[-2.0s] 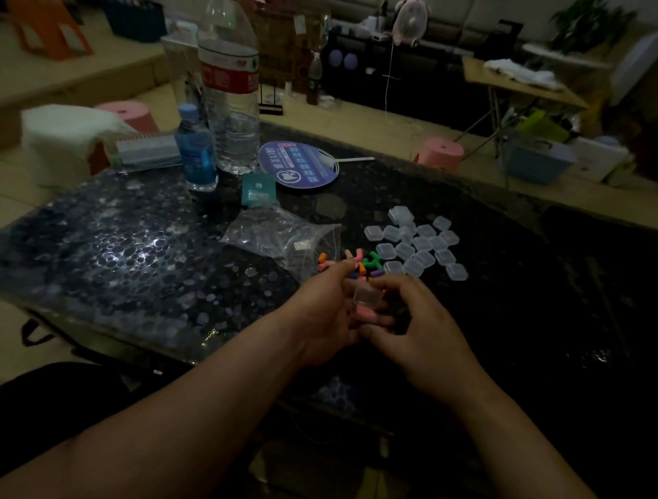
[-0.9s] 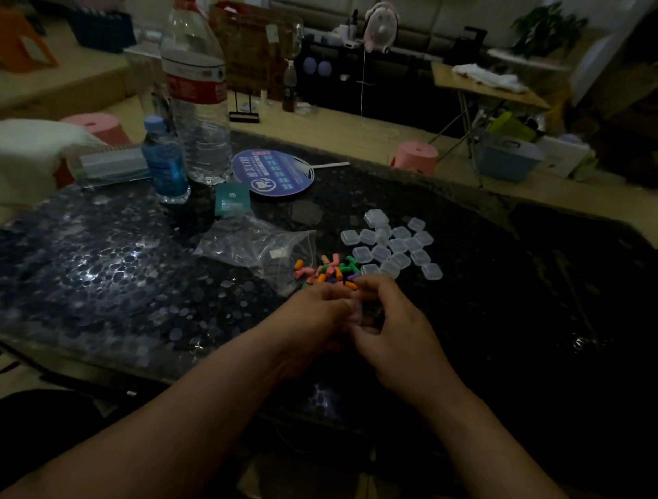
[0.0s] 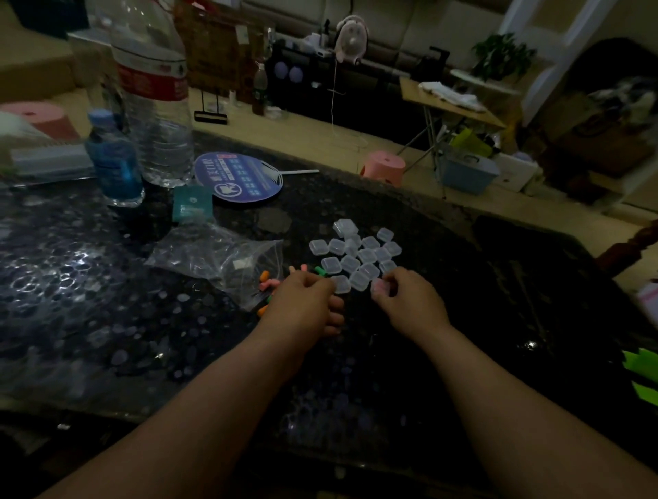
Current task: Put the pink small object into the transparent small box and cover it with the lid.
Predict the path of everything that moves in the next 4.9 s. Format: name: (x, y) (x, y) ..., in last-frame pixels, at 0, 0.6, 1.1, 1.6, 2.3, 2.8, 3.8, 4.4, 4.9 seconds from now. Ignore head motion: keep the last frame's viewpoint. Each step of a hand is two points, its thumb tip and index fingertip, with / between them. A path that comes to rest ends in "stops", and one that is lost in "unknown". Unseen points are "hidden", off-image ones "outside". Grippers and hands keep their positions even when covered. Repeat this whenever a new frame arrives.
small transparent box: hidden hidden hidden (380, 325) (350, 316) (347, 335) (275, 320) (261, 316) (287, 324)
left hand: (332, 284)/(338, 290) (327, 283)/(331, 289) (325, 294)/(331, 300) (381, 332)/(390, 322) (354, 321)/(353, 312) (351, 339)/(356, 329) (275, 289)/(297, 313) (261, 289)/(283, 303) (282, 300)/(306, 306)
right hand: (375, 283)/(383, 287) (395, 276)/(408, 273) (408, 283)/(405, 277) (378, 313)/(370, 314) (369, 310)/(366, 301) (343, 327)/(349, 333) (341, 298)/(334, 305) (312, 305)/(310, 308) (331, 307)/(329, 305)

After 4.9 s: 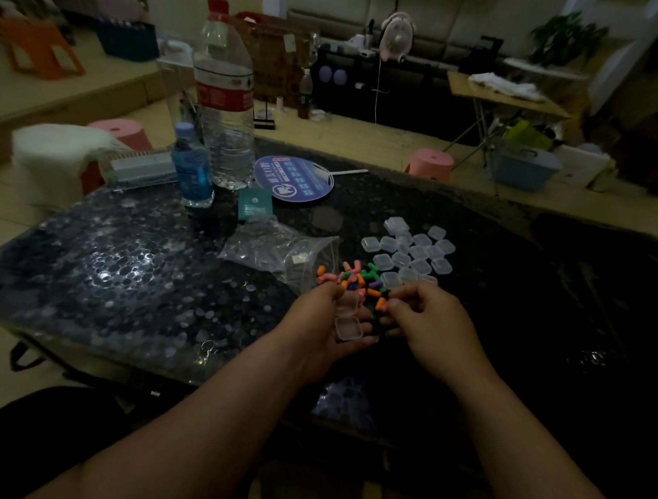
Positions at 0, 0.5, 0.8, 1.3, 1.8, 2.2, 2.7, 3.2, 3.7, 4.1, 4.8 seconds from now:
small transparent box: (349, 317) (345, 315) (337, 311) (299, 295) (310, 300) (344, 303) (353, 310) (354, 311) (368, 305) (366, 305) (439, 312)
pink earplug: hidden (343, 317) (336, 315) (301, 300) (312, 305) (344, 308) (353, 314) (353, 315) hidden hidden hidden
pink earplug: hidden hidden hidden hidden (363, 301) (363, 300) (353, 322) (354, 321) hidden hidden hidden
left hand: (343, 294)/(365, 301) (338, 292)/(371, 303) (331, 286)/(355, 290) (290, 271)/(316, 279) (302, 278)/(332, 285) (335, 279)/(361, 290) (349, 274)/(378, 293) (349, 268)/(381, 296) (375, 304)/(387, 296) (366, 303)/(380, 300) (416, 296)/(414, 303)
right hand: (389, 302)/(387, 300) (342, 320)/(346, 313) (369, 300)/(366, 297) (361, 302)/(358, 287) (374, 291)/(373, 290) (368, 303)/(369, 303) (360, 322)/(363, 314) (351, 334)/(353, 291) (358, 312)/(370, 287) (357, 318)/(363, 293) (432, 309)/(436, 301)

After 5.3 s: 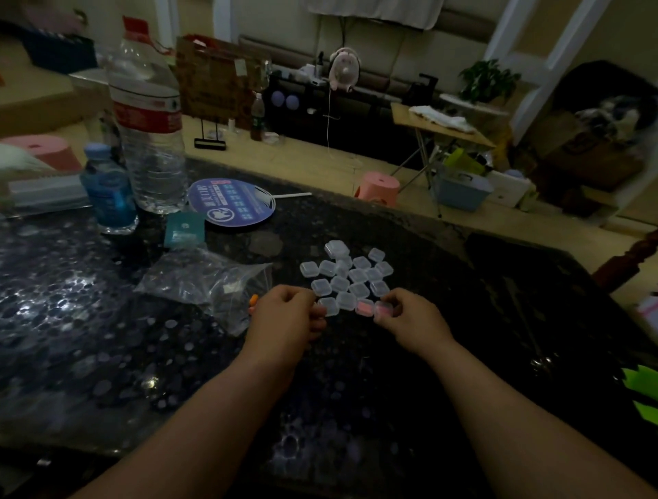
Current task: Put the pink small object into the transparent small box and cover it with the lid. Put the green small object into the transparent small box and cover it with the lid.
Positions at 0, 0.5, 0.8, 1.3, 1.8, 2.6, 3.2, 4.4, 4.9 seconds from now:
small transparent box: (379, 289) (379, 289) (376, 287) (386, 271) (323, 361) (329, 370) (323, 375) (313, 375) (294, 350)
left hand: (311, 296)/(318, 298) (308, 295)/(315, 298) (302, 295)/(312, 296) (293, 293)/(301, 294) (326, 364)/(319, 351) (334, 366)/(334, 355) (330, 367)/(336, 356) (314, 346)/(318, 346) (292, 309)/(313, 324)
right hand: (374, 314)/(382, 302) (387, 289)/(396, 289) (377, 287)/(394, 279) (388, 275)/(384, 269) (335, 358)/(315, 350) (327, 355)/(318, 362) (326, 354)/(321, 353) (326, 354)/(321, 358) (298, 358)/(298, 344)

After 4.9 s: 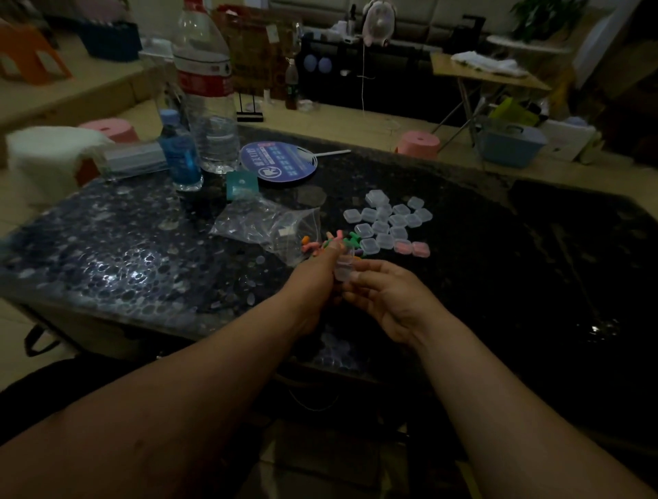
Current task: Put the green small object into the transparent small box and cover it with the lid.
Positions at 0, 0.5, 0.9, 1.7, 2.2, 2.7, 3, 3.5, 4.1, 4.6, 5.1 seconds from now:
small transparent box: (343, 268) (287, 239) (272, 251) (301, 271) (307, 272) (273, 250) (271, 252) (284, 259) (304, 262) (313, 266) (318, 259)
green earplug: hidden (347, 274) (345, 272) (345, 264) (309, 275) (272, 254) (271, 255) (284, 262) (303, 269) (312, 274) (315, 272)
green earplug: hidden (319, 278) (319, 278) (319, 278) (319, 278) (319, 278) (319, 277) (323, 266) (328, 248) (315, 269) (319, 266)
left hand: (340, 239)/(358, 254) (276, 226)/(303, 231) (262, 231)/(280, 240) (300, 257)/(316, 258) (313, 254)/(325, 248) (271, 232)/(285, 232) (261, 231)/(278, 232) (279, 238)/(296, 241) (306, 244)/(324, 244) (318, 247)/(333, 248) (320, 242)/(340, 245)
right hand: (346, 278)/(346, 268) (395, 252)/(390, 256) (347, 271)/(350, 269) (350, 266)/(352, 267) (318, 274)/(313, 270) (345, 263)/(343, 262) (312, 282)/(326, 277) (322, 274)/(325, 277) (332, 251)/(327, 245) (321, 272)/(317, 267) (318, 285)/(329, 232)

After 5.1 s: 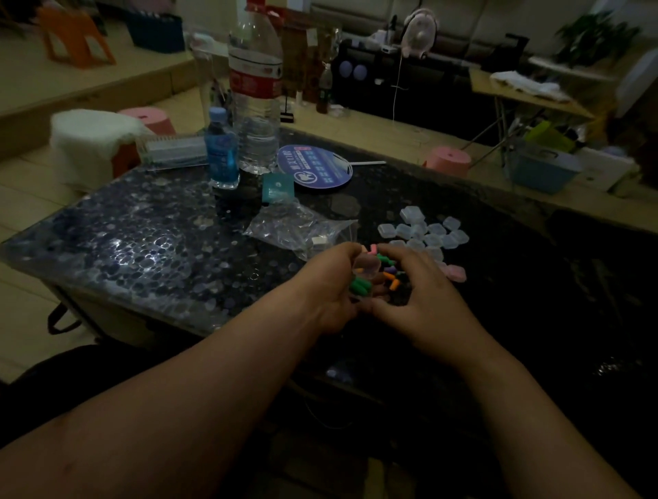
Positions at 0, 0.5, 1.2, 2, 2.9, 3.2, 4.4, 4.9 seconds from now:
small transparent box: (363, 277) (374, 280) (434, 278) (478, 276) hidden hidden (477, 276) (477, 276)
small transparent box: (405, 264) (405, 264) (405, 264) (405, 264) (407, 263) (406, 264) (420, 273) (417, 267)
left hand: (367, 259)/(388, 265) (371, 275)/(385, 265) (406, 298)/(422, 297) (434, 284)/(440, 289) (366, 231)/(379, 233) (358, 229)/(368, 228) (424, 278)/(417, 269) (416, 263)/(420, 268)
right hand: (361, 304)/(375, 250) (371, 293)/(380, 280) (394, 305)/(397, 278) (469, 289)/(473, 267) (409, 270)/(402, 254) (404, 269)/(405, 260) (420, 266)/(409, 278) (409, 279)/(416, 254)

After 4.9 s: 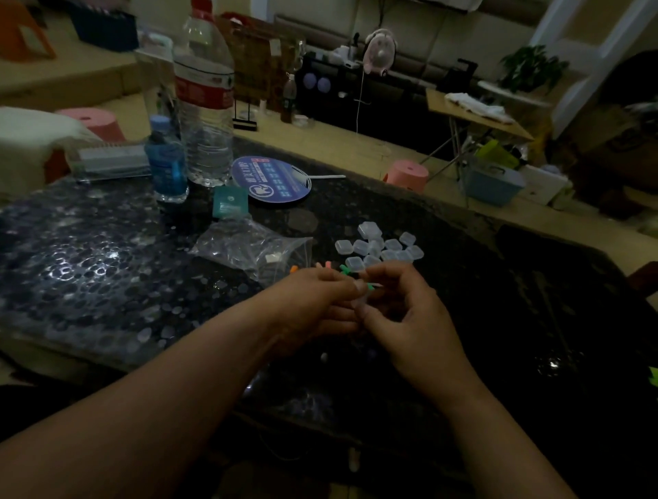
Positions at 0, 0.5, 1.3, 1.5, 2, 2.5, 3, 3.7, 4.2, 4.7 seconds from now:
small transparent box: (363, 294) (371, 298) (373, 308) (372, 305) (366, 317) (333, 319) (276, 289) (282, 290) (313, 302) (313, 306)
pink earplug: hidden hidden hidden hidden hidden hidden (336, 304) (342, 295) (346, 286) (314, 311)
left hand: (366, 287)/(371, 291) (376, 302)/(377, 290) (363, 307)/(373, 294) (358, 297)/(369, 288) (367, 350)/(381, 347) (346, 293)/(352, 310) (276, 260)/(301, 277) (283, 264)/(307, 280) (317, 277)/(338, 293) (325, 278)/(338, 289)
right hand: (359, 304)/(365, 278) (376, 294)/(366, 297) (371, 307)/(367, 309) (381, 298)/(372, 302) (378, 313)/(366, 313) (363, 295)/(355, 292) (360, 304)/(354, 299) (337, 298)/(341, 302) (344, 288)/(349, 288) (320, 307)/(317, 294)

